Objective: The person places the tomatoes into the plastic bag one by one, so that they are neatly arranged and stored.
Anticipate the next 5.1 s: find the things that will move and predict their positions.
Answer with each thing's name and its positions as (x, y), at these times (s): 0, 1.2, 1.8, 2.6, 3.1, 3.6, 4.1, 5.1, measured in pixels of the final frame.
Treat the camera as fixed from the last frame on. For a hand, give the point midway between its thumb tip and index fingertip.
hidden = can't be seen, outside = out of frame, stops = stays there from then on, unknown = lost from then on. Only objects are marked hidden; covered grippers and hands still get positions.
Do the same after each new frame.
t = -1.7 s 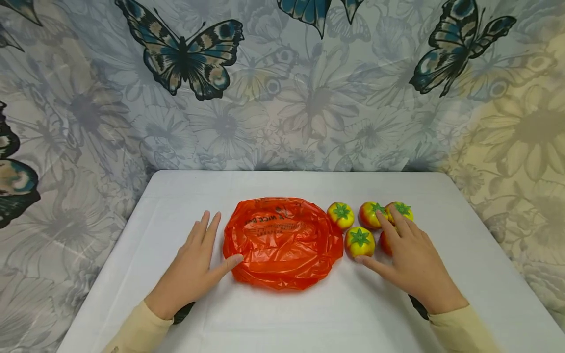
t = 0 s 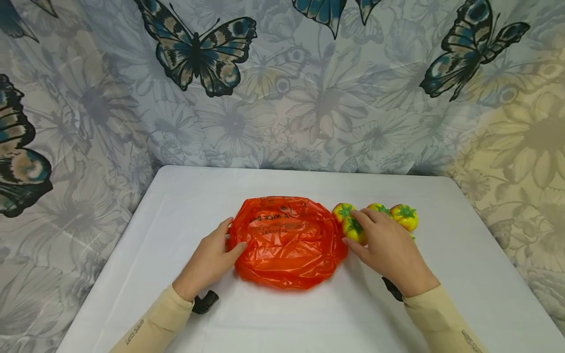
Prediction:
yellow-red tomato: (355, 228) (263, 217) (261, 219) stops
right hand: (357, 229) (263, 219) (261, 219) (336, 221) (403, 234) (409, 244) (412, 246) (404, 240)

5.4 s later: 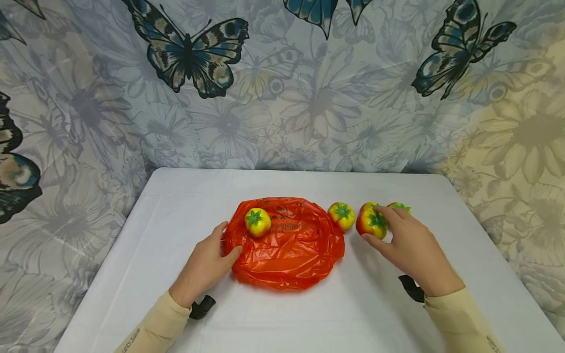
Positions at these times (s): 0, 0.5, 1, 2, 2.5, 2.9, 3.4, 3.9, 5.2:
yellow-red tomato: (373, 224) (332, 212) (293, 211) (285, 215) stops
right hand: (378, 225) (336, 212) (295, 212) (288, 215) (286, 217) (286, 218) (289, 217) (326, 205) (343, 210)

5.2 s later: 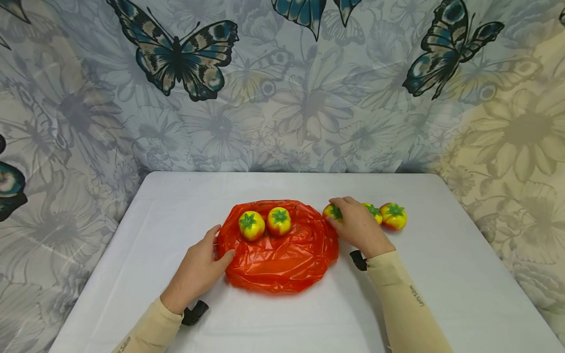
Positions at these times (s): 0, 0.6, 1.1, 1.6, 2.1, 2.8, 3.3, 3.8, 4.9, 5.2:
yellow-red tomato: (334, 215) (334, 214) (338, 209) (320, 215) (287, 228) (254, 250) (250, 255) (250, 255) (256, 257) (256, 257)
right hand: (337, 211) (337, 211) (340, 207) (320, 214) (286, 230) (254, 251) (249, 256) (249, 258) (373, 204) (394, 205)

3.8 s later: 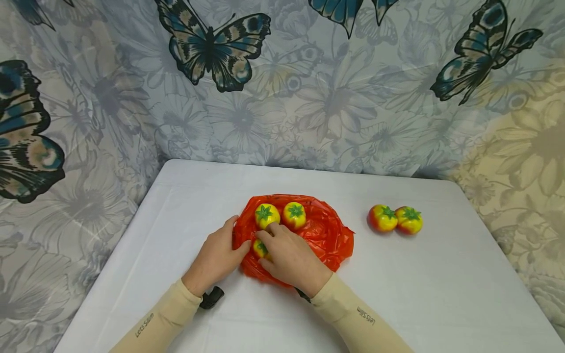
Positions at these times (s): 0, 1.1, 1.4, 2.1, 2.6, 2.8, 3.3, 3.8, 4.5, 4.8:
yellow-red tomato: (408, 221) (408, 221) (408, 221) (410, 217) (410, 217) (411, 218) (414, 209) (373, 209) (316, 233) (307, 240)
right hand: (266, 250) (392, 206) (413, 208) (417, 213) (417, 214) (418, 214) (421, 204) (379, 206) (317, 233) (308, 242)

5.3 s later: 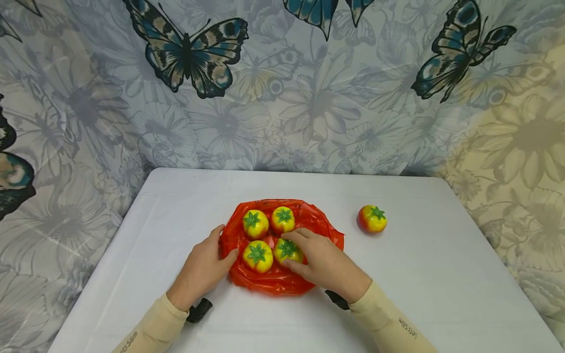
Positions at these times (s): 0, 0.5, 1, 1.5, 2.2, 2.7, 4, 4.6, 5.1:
yellow-red tomato: (372, 219) (372, 219) (372, 219) (372, 219) (372, 219) (372, 218) (330, 221) (312, 230) (309, 232)
right hand: (290, 253) (291, 255) (292, 257) (324, 226) (377, 209) (376, 213) (327, 219) (311, 230) (309, 234)

